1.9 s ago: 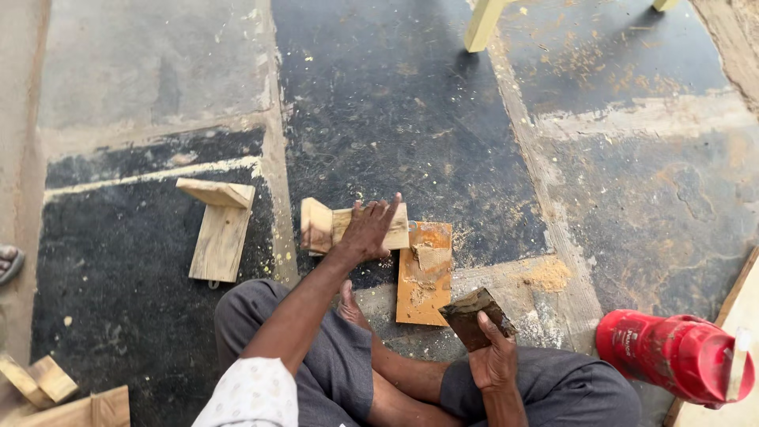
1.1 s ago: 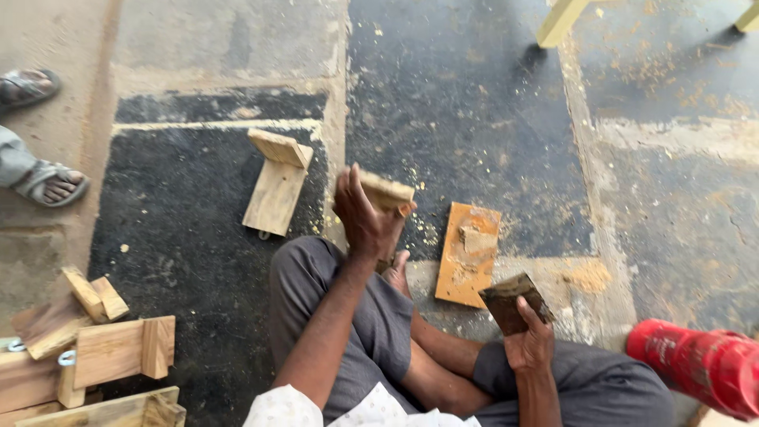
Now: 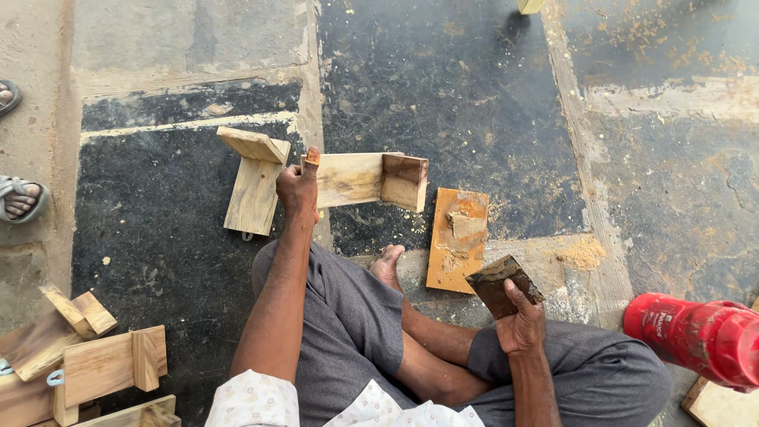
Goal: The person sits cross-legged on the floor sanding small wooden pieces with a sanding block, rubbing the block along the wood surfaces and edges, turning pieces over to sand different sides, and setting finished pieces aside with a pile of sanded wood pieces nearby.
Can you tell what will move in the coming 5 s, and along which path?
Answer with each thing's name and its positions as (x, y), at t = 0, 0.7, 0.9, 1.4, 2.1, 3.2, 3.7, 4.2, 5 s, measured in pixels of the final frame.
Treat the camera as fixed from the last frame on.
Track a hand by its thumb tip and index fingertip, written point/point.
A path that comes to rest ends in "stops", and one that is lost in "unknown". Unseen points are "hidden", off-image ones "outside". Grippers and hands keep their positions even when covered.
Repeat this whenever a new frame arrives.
wooden shelf bracket with metal hanger: (370, 180) (379, 173) (368, 167) (364, 169) (365, 177) (374, 198) stops
dark flat scraper blade: (503, 286) hidden hidden hidden hidden (416, 228) (412, 224) (403, 221) (401, 214)
left hand: (319, 145)/(312, 175) (314, 132)/(309, 161) (312, 134)/(301, 163) (319, 149)/(310, 168) (316, 148)/(314, 163) (383, 129)/(378, 141) (380, 142)/(370, 158) (369, 143)/(366, 144) (360, 145)/(359, 144)
right hand: (509, 285)/(511, 269) (393, 136)/(396, 124) (372, 115)/(375, 103) (357, 118)/(360, 108) (367, 143)/(369, 134) (416, 233)/(412, 223) (409, 233)/(403, 218) (407, 224)/(406, 233) (399, 213)/(390, 217)

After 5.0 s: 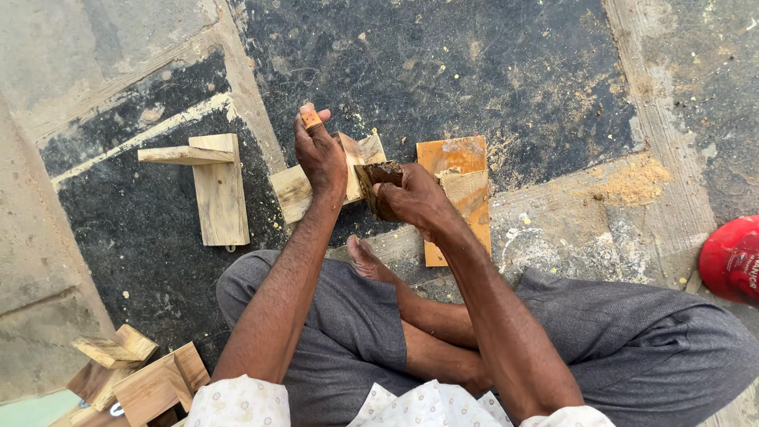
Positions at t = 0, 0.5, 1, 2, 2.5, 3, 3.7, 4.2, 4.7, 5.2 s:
wooden shelf bracket with metal hanger: (349, 170) (348, 174) (346, 175) (340, 189) (340, 189) (334, 190) (341, 188) stops
dark flat scraper blade: (378, 189) (391, 178) (377, 189) (372, 184) (385, 197) (374, 198) (378, 196) (391, 190) (371, 209) (374, 195)
left hand: (307, 110)/(313, 103) (307, 114)/(314, 107) (306, 117)/(311, 108) (289, 110)/(289, 95) (288, 114)/(285, 99) (296, 102)/(306, 96) (297, 101)/(307, 94) stops
right hand: (374, 189)/(367, 194) (391, 178)/(380, 176) (378, 187)/(379, 192) (369, 186)/(370, 188) (385, 196)/(406, 189) (380, 194)/(378, 190) (383, 189)/(387, 208) (391, 193)/(389, 190) (366, 214)/(370, 193) (375, 192)/(380, 200)

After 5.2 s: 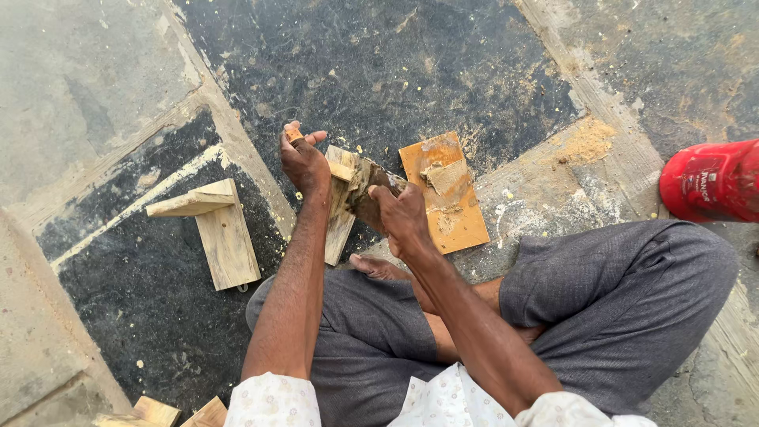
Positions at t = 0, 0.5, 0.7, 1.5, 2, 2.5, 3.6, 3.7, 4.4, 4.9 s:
wooden shelf bracket with metal hanger: (339, 196) (333, 180) (316, 191) (325, 199) (326, 196) (323, 205) (320, 194) (324, 191) (321, 192) (317, 197)
dark flat scraper blade: (374, 192) (461, 201) (439, 208) (325, 257) (342, 221) (371, 177) (478, 221) (429, 226) (405, 221) (378, 269)
left hand: (289, 125)/(294, 117) (250, 119)/(278, 116) (218, 162)/(250, 148) (236, 203)/(269, 179) (242, 205)/(273, 176) (239, 212)/(272, 180) (218, 228)/(242, 200) (224, 225)/(246, 201) (228, 229)/(248, 206) (215, 232)/(243, 207)
right hand: (374, 188)/(380, 195) (466, 191)/(469, 175) (444, 213)/(439, 196) (339, 265)/(323, 246) (353, 232)/(365, 240) (382, 183)/(372, 173) (477, 224)/(474, 206) (431, 240)/(423, 221) (401, 234)/(395, 214) (386, 280)/(375, 261)

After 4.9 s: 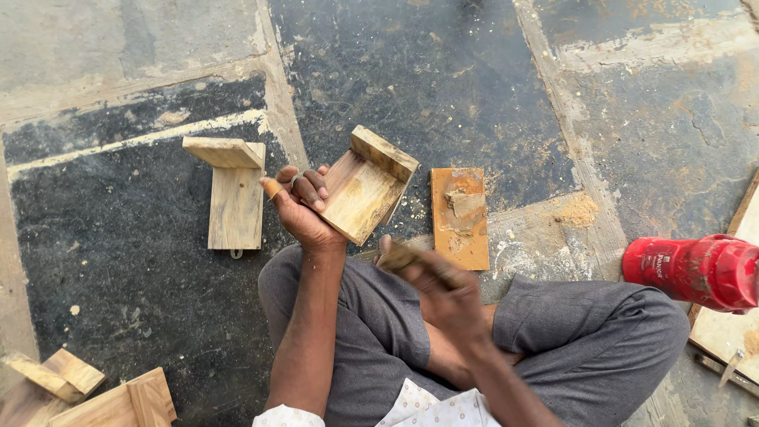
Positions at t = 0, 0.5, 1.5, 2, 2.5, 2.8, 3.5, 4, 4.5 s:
wooden shelf bracket with metal hanger: (365, 185) (381, 205) (392, 213) (400, 200) (390, 199) (370, 190) (368, 220) (372, 211) (376, 202)
dark flat scraper blade: (409, 261) (498, 230) (464, 196) (458, 230) (508, 216) (507, 242) (460, 221) (466, 205) (464, 195)
left hand: (260, 185)/(296, 172) (306, 158)/(331, 161) (334, 164)/(351, 172) (333, 150)/(359, 166) (353, 153)/(361, 149) (340, 165)/(326, 151) (340, 133)/(328, 168) (395, 213)/(379, 202) (390, 206)/(380, 194)
right hand: (414, 272)/(408, 253) (506, 241)/(505, 223) (488, 207)/(455, 184) (477, 240)/(452, 228) (507, 218)/(500, 217) (509, 236)/(504, 229) (462, 229)/(455, 217) (488, 206)/(478, 198) (479, 199)/(463, 198)

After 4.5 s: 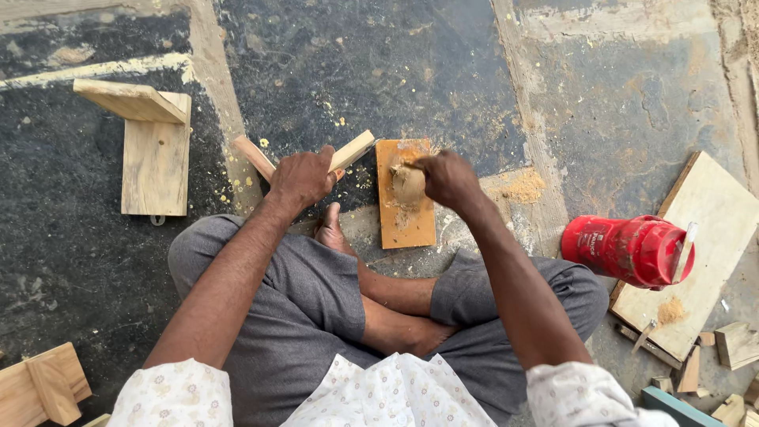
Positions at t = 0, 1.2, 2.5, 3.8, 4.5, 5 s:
wooden shelf bracket with metal hanger: (318, 168) (323, 163) (304, 177) (304, 177) (293, 118) (319, 147)
dark flat scraper blade: (413, 166) (422, 221) (434, 160) (461, 208) (469, 208) (457, 196)
orange board with putty: (406, 193) (406, 193) (420, 184) stops
left hand: (333, 174)/(323, 160) (334, 173)/(325, 162) (406, 232)/(385, 190) (363, 175)/(352, 139) (250, 100)/(266, 96) (319, 102)/(322, 123)
right hand: (427, 171)/(412, 169) (414, 235)/(410, 211) (441, 172)/(445, 174) (464, 204)/(462, 198) (480, 203)/(486, 193) (461, 200)/(459, 193)

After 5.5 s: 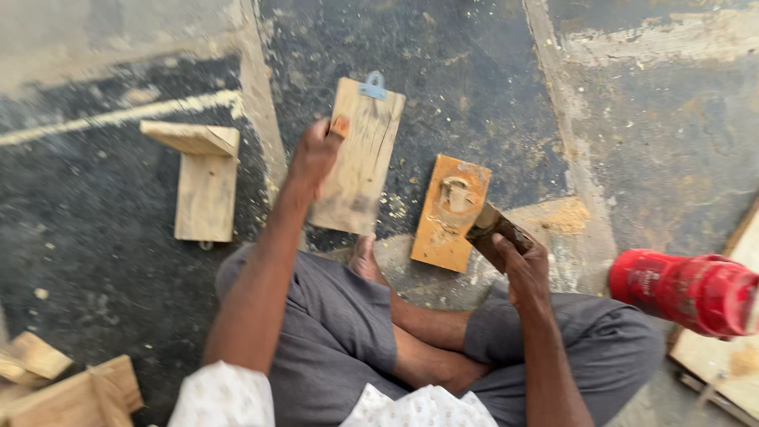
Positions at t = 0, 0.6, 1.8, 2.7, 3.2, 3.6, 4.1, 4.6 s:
wooden shelf bracket with metal hanger: (358, 157) (346, 165) (399, 218) (397, 210) (394, 215) (392, 217) (395, 217) (391, 206)
dark flat scraper blade: (498, 237) (480, 238) (448, 207) (404, 236) (408, 238) (424, 230) (411, 250) (399, 220)
left hand: (348, 123)/(346, 138) (327, 159)/(302, 135) (385, 187)/(371, 169) (386, 191)/(377, 174) (382, 189)/(372, 180) (374, 188)/(366, 174) (367, 187)/(366, 172) (345, 185)/(365, 162)
right hand: (497, 236)/(496, 226) (478, 242)/(476, 228) (446, 225)/(450, 224) (414, 250)/(402, 215) (420, 256)/(409, 219) (422, 244)/(410, 220) (422, 260)/(403, 240) (401, 236)/(393, 198)

